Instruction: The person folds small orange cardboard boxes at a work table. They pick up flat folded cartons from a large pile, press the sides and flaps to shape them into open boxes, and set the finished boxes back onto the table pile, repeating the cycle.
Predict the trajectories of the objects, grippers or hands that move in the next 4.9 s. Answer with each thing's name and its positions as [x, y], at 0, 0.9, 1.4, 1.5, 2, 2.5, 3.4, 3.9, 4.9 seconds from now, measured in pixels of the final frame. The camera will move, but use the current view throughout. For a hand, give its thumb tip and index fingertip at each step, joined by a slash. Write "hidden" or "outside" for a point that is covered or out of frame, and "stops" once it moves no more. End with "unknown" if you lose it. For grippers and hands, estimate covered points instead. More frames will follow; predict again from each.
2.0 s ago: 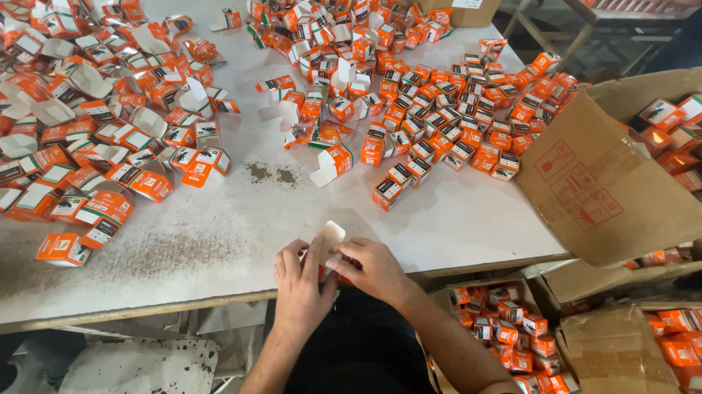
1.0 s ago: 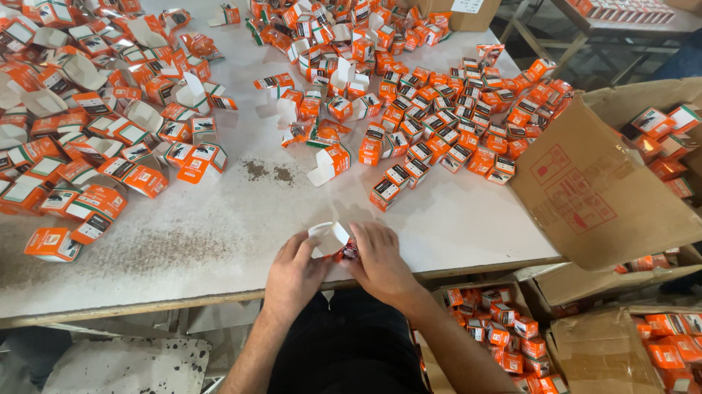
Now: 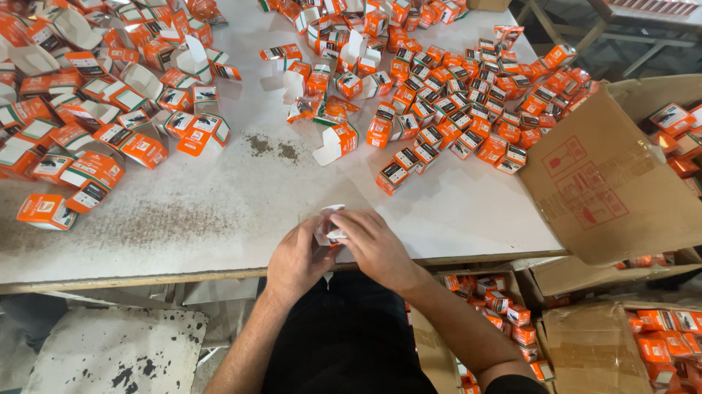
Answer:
small orange carton: [329, 232] [336, 231] [339, 235] [339, 235] [337, 237] [398, 133] hidden hidden hidden
orange plastic packet: [330, 224] [340, 235] hidden hidden hidden hidden hidden hidden hidden
small orange carton: [338, 141] [338, 141] [338, 141] [338, 141] [338, 141] [338, 141] [341, 145] [347, 222] [338, 231]
orange plastic packet: [302, 111] [302, 111] [302, 111] [302, 111] [302, 111] [335, 151] [395, 225] hidden hidden
left hand: [332, 253]/[321, 215] [334, 251]/[334, 226] [335, 250]/[322, 236] [335, 250]/[318, 232] [336, 252]/[333, 243] [306, 116]/[318, 77] [324, 150]/[354, 138] [337, 247]/[337, 216] [342, 263]/[323, 240]
right hand: [344, 241]/[334, 221] [346, 244]/[341, 223] [346, 244]/[338, 228] [343, 247]/[337, 228] [344, 256]/[336, 233] [382, 158]/[383, 137] [383, 220]/[381, 218] [342, 247]/[341, 222] [354, 230]/[353, 220]

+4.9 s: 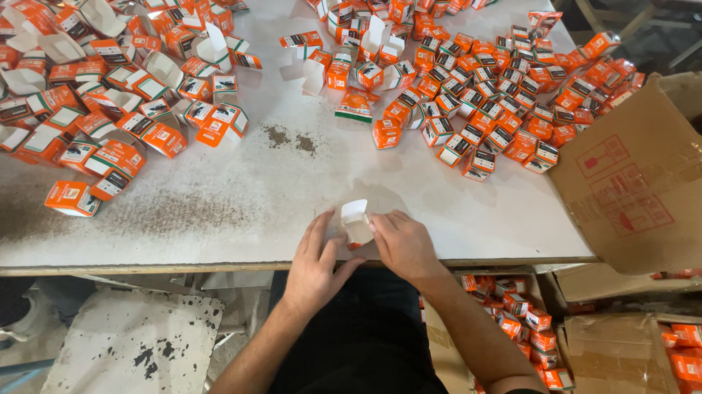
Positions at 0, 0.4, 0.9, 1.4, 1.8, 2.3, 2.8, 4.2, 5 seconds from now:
orange plastic packet: hidden [405, 230] [364, 235] [363, 234] hidden hidden hidden hidden hidden
small orange carton: [223, 124] [223, 124] [223, 124] [223, 124] [223, 124] [223, 124] [223, 124] [285, 197] [335, 216]
orange plastic packet with green edge: [356, 105] [356, 105] [356, 105] [356, 105] [356, 105] [356, 105] [356, 105] [330, 133] [382, 212]
left hand: [358, 260]/[339, 237] [354, 253]/[355, 212] [359, 255]/[360, 214] [358, 255]/[352, 226] [363, 252]/[361, 235] [358, 252]/[349, 229] [360, 254]/[355, 235] [279, 192]/[284, 179] [330, 239]/[325, 227]
right hand: [371, 226]/[370, 217] [396, 242]/[412, 211] [368, 234]/[360, 222] [372, 246]/[368, 225] [377, 253]/[375, 229] [368, 251]/[364, 230] [368, 244]/[367, 232] [329, 143]/[345, 132] [384, 205]/[374, 199]

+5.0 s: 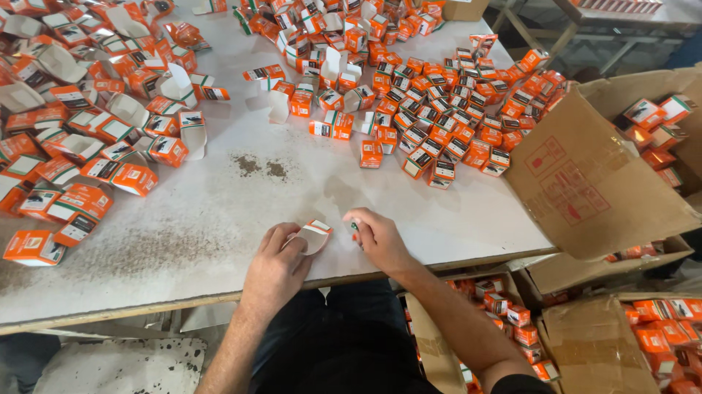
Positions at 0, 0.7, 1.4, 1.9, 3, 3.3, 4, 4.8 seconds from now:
small orange carton: [310, 238] [326, 243] [330, 241] [325, 243] [325, 240] [327, 243] [325, 251] [326, 249]
orange plastic packet with green edge: [356, 229] [359, 231] [363, 234] [327, 246] [324, 241] [330, 247] hidden hidden
left hand: [308, 260]/[302, 249] [321, 274]/[315, 254] [327, 265]/[324, 228] [330, 264]/[325, 235] [328, 265]/[319, 240] [333, 261]/[328, 247] [328, 265]/[312, 255] [329, 267]/[322, 248]
right hand: [357, 222]/[347, 217] [343, 232]/[339, 224] [375, 244]/[379, 228] [337, 249]/[333, 231] [338, 261]/[321, 249] [360, 256]/[359, 220] [334, 270]/[328, 245] [333, 258]/[325, 247]

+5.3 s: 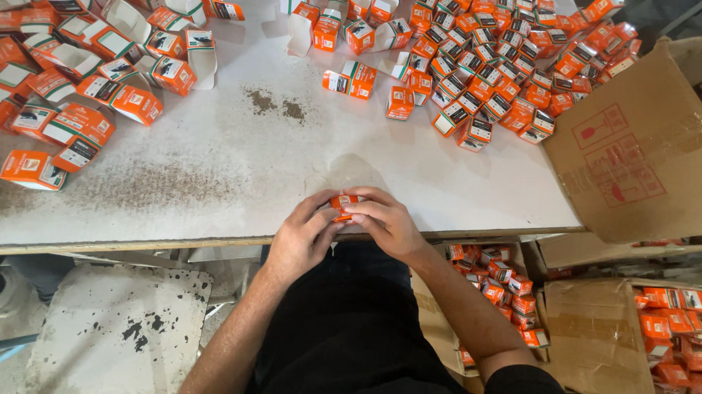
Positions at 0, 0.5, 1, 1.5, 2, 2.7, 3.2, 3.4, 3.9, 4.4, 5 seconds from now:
small orange carton: [346, 207] [367, 184] [441, 151] hidden hidden hidden hidden hidden hidden hidden hidden
small orange carton with black label: [350, 80] [350, 80] [350, 80] [351, 91] [377, 108] [377, 108] [377, 108] [377, 108] [377, 108] hidden hidden
bunch of orange packets and cartons: hidden hidden outside outside outside outside outside [330, 1] [325, 54] [318, 54] [314, 33]
left hand: [342, 226]/[339, 209] [346, 223]/[348, 193] [411, 52]/[420, 26] [342, 29]/[351, 14] [359, 20]/outside outside [327, 3]/outside [333, 29]/outside [310, 85]/[311, 48] [295, 160]/[301, 137] [160, 98]/[124, 57]
right hand: [355, 216]/[346, 207] [366, 203]/[364, 185] [430, 176]/[442, 152] [363, 132]/[361, 93] [384, 111]/[390, 79] outside [337, 11]/outside [339, 37]/[339, 22] [344, 90]/[344, 77] [350, 117]/[349, 87] [279, 84]/[271, 58]

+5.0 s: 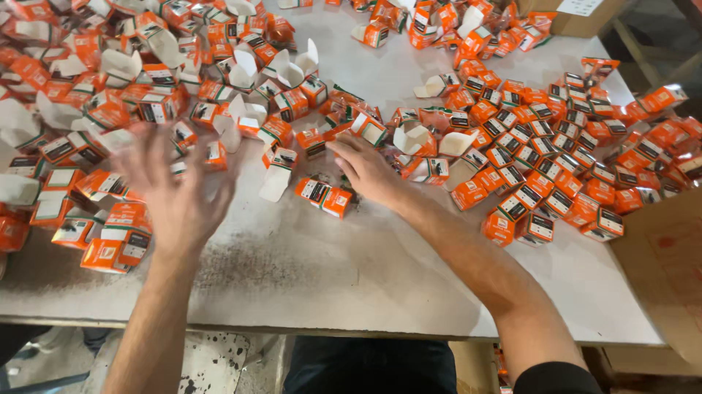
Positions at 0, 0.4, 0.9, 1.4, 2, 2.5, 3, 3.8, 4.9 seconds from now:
small orange carton: hidden hidden hidden [266, 195] [243, 178] [365, 291] [379, 289] [381, 279] [382, 282]
orange plastic packet: hidden [346, 182] [369, 212] [394, 239] [423, 272] [393, 305] [415, 288] [433, 299] [383, 290]
left hand: [227, 177]/[204, 146] [212, 184]/[145, 144] [327, 213]/[342, 195] [301, 214]/[288, 174] [265, 189]/[232, 160] [359, 293]/[370, 271] [371, 285]/[354, 277] [389, 304]/[385, 257] [386, 305]/[377, 268]
right hand: [333, 164]/[328, 141] [332, 169]/[329, 145] [361, 220]/[364, 202] [415, 264]/[417, 266] [428, 259]/[431, 280] [367, 302]/[376, 281] [397, 283]/[399, 265] [415, 312]/[436, 272] [391, 306]/[389, 279]

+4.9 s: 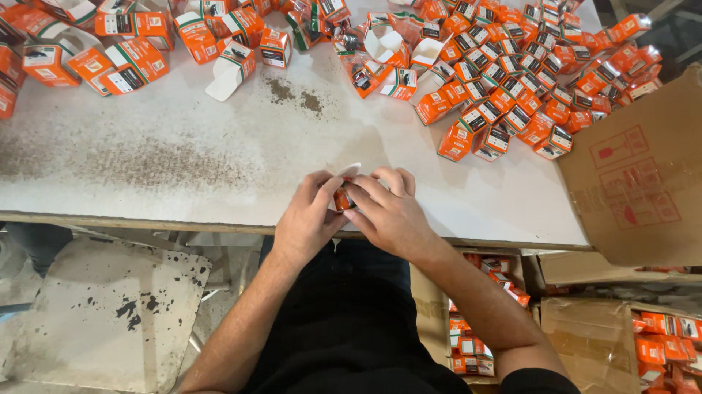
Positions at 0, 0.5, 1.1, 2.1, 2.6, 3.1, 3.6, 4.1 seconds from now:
small orange carton: [343, 195] [345, 190] [348, 197] [362, 186] [442, 127] [442, 127] hidden hidden
small orange carton: [371, 78] [371, 78] [371, 78] [371, 78] [394, 63] [403, 150] [397, 150] [345, 213]
orange plastic packet: hidden hidden hidden hidden [370, 87] [355, 182] [363, 200] [369, 224]
left hand: [347, 217]/[339, 177] [341, 213]/[344, 192] [344, 219]/[337, 202] [341, 219]/[350, 196] [379, 90]/[380, 64] [354, 132]/[375, 100] [384, 159]/[410, 148] [340, 239]/[334, 200]
right hand: [351, 215]/[350, 188] [353, 214]/[349, 187] [354, 202]/[361, 179] [372, 201]/[366, 182] [392, 188]/[394, 170] [344, 191]/[353, 158] [362, 205]/[357, 191] [347, 232]/[350, 197]

